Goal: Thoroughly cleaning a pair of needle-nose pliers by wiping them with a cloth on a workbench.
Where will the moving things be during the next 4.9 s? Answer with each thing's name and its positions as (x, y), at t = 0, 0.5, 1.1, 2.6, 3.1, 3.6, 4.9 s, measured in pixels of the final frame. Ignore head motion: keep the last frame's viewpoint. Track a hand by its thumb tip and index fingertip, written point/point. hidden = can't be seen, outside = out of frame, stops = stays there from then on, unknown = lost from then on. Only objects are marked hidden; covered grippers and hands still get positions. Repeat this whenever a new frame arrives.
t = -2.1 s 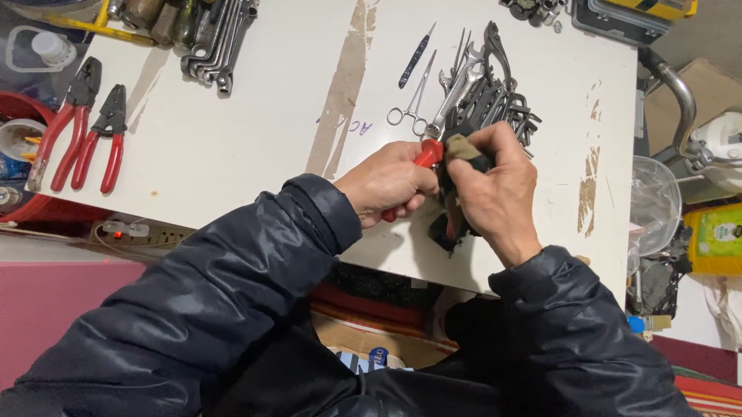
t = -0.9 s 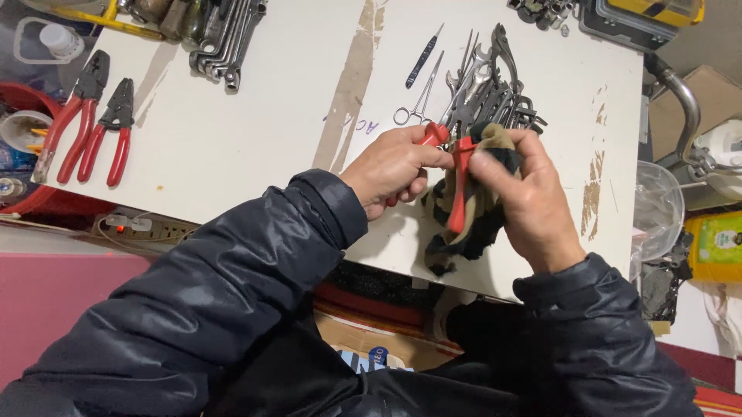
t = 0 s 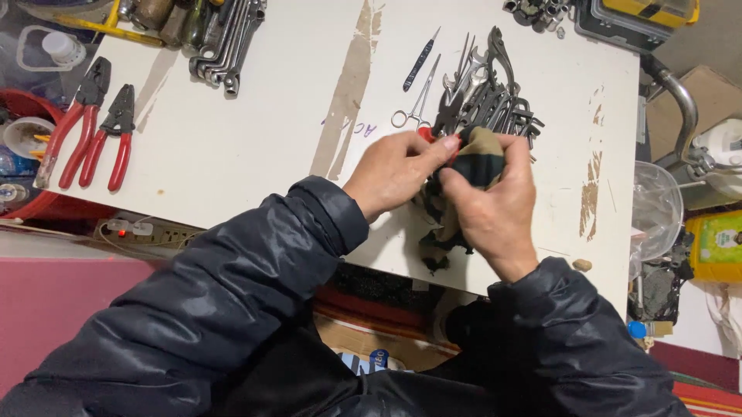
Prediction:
red-handled cutting pliers: (431, 138) (426, 140) (429, 144) (437, 164) (438, 158) (438, 153) (442, 151)
left hand: (458, 137)/(435, 159) (431, 128)/(438, 142) (422, 118)/(436, 150) (436, 139)/(448, 167) (440, 145)/(446, 152) (447, 151)/(447, 145) (457, 148)/(444, 160)
right hand: (443, 174)/(477, 145) (439, 167)/(457, 141) (448, 160)/(447, 145) (471, 150)/(463, 138) (470, 147)/(455, 130) (467, 154)/(459, 129) (479, 139)/(478, 120)

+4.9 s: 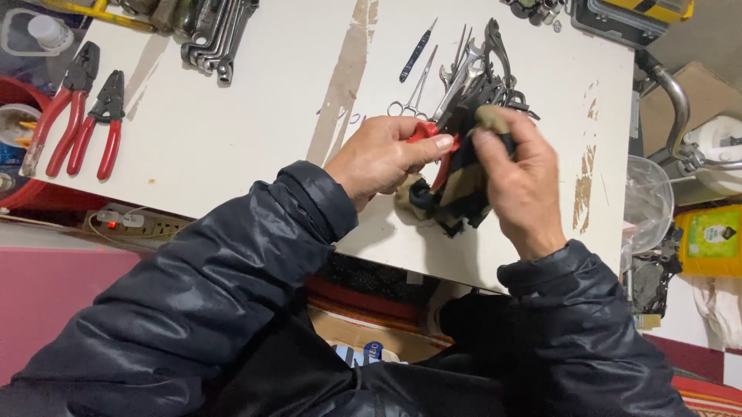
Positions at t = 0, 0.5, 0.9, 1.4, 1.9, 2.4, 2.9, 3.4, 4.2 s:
red-handled cutting pliers: (438, 141) (435, 112) (440, 120) (427, 131) (422, 140) (426, 153) (426, 158) (426, 160) (412, 185)
camouflage cloth: (464, 176) (460, 207) (442, 213) (439, 207) (485, 165) (447, 182) (451, 197) (485, 159) (448, 198)
left hand: (453, 138)/(441, 151) (429, 91)/(430, 108) (434, 93)/(434, 95) (468, 139)/(449, 138) (448, 173)/(436, 164) (440, 194)/(436, 186) (437, 197)/(433, 186) (426, 196)/(422, 167) (388, 181)/(421, 155)
right hand: (476, 130)/(475, 111) (461, 146)/(458, 133) (411, 173)/(430, 152) (411, 180)/(428, 161) (517, 111)/(515, 102) (452, 149)/(442, 128) (451, 159)/(441, 143) (509, 130)/(506, 111) (441, 193)/(430, 171)

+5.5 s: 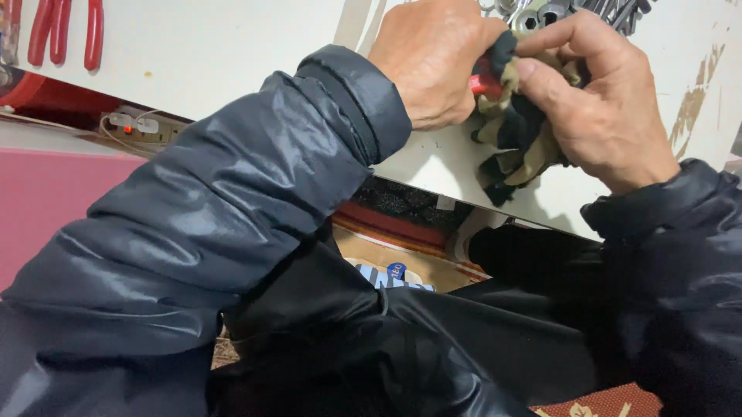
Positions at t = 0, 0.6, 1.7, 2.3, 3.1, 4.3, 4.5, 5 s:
red-handled cutting pliers: (481, 85) (490, 66) (488, 69) (479, 61) (511, 62) (527, 51) (521, 53) (522, 65)
camouflage cloth: (522, 122) (560, 92) (548, 111) (557, 78) (562, 76) (598, 33) (580, 28) (606, 11)
left hand: (478, 68)/(486, 49) (466, 80)/(497, 24) (457, 85)/(486, 42) (471, 96)/(483, 26) (518, 110)/(514, 97) outside/(553, 67) outside/(552, 66) outside/(537, 85)
right hand: (518, 67)/(524, 55) outside/(598, 3) (604, 18)/(590, 50) (572, 35)/(577, 14) (583, 27)/outside outside (570, 28)/(575, 4) outside

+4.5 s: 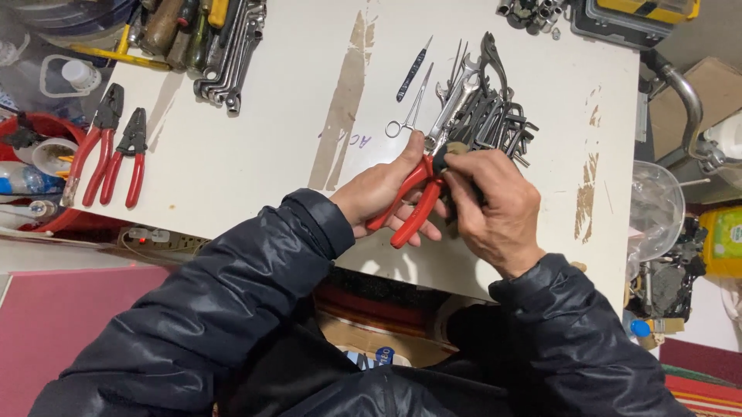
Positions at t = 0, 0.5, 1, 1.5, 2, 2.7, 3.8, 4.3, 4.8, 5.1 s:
red-handled cutting pliers: (423, 185) (427, 191) (419, 188) (411, 186) (421, 181) (423, 181) (420, 163) (418, 162) stops
camouflage cloth: (452, 171) (465, 162) (445, 168) (429, 186) (439, 179) (459, 181) (444, 179) (427, 224) (433, 188) (435, 217)
left hand: (414, 130)/(451, 187) (414, 143)/(445, 199) (418, 143)/(429, 212) (404, 129)/(435, 199) (420, 140)/(420, 209) (438, 155)/(435, 188) (423, 148)/(419, 161) (423, 143)/(418, 161) (418, 144)/(412, 161) (424, 136)/(413, 155)
right hand: (448, 171)/(445, 160) (471, 145)/(463, 138) (442, 168)/(428, 162) (418, 176)/(416, 164) (444, 166)/(436, 157) (475, 143)/(480, 130) (444, 196)/(467, 159) (437, 207)/(430, 173) (452, 197)/(450, 183) (426, 196)/(433, 172)

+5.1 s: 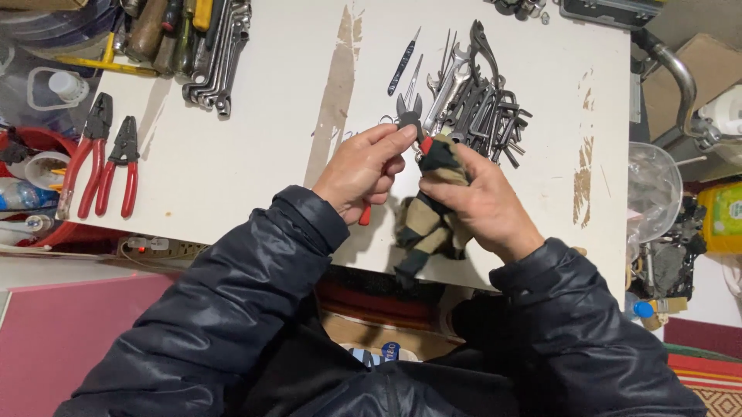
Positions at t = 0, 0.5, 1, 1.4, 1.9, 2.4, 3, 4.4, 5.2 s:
red-handled cutting pliers: (409, 148) (410, 154) (411, 151) (407, 151) (410, 155) (408, 153) (401, 143) (389, 124) (395, 136)
camouflage cloth: (431, 208) (431, 177) (454, 149) (425, 175) (451, 162) (422, 192) (414, 178) (424, 212) (420, 165)
left hand: (415, 127)/(405, 147) (420, 138)/(408, 161) (411, 130)/(415, 149) (417, 134)/(421, 154) (413, 126)/(412, 147) (416, 127)/(420, 145) (409, 120)/(412, 137) (380, 95)/(399, 108) (394, 110)/(405, 123)
right hand: (421, 187)/(427, 163) (440, 194)/(450, 175) (461, 131)/(462, 121) (431, 166)/(426, 166) (477, 142)/(453, 138) (433, 158)/(418, 165) (402, 185)/(427, 143) (433, 163)/(422, 160) (423, 164)/(432, 141)

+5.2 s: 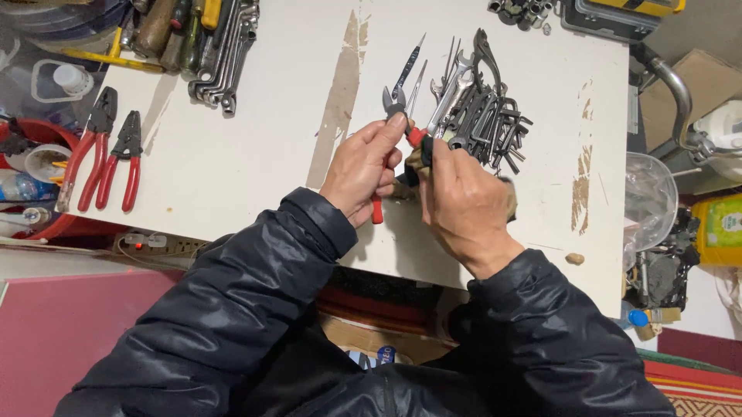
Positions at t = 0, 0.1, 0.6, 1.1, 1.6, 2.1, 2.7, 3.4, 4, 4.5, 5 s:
red-handled cutting pliers: (401, 139) (390, 130) (394, 132) (394, 136) (381, 126) (391, 133) (385, 127) (387, 125) (396, 134) (393, 138) (399, 141)
camouflage cloth: (424, 168) (423, 164) (463, 165) (418, 180) (445, 192) (417, 176) (442, 200) (427, 187) (438, 188) (410, 191) (439, 165)
left hand: (401, 114)/(411, 127) (386, 105)/(398, 119) (388, 102)/(400, 118) (399, 111)/(408, 127) (373, 95)/(387, 111) (388, 102)/(401, 114) (375, 91)/(393, 103) (379, 93)/(397, 104) (390, 102)/(405, 114) (394, 107)/(404, 120) (400, 112)/(409, 127)
right hand: (428, 167)/(438, 145) (429, 170)/(430, 140) (477, 137)/(459, 129) (417, 187)/(423, 171) (460, 157)/(454, 185) (414, 182)/(418, 150) (461, 155)/(445, 175) (426, 193)/(440, 158) (462, 155)/(459, 154) (413, 237)/(417, 204) (447, 175)/(455, 172)

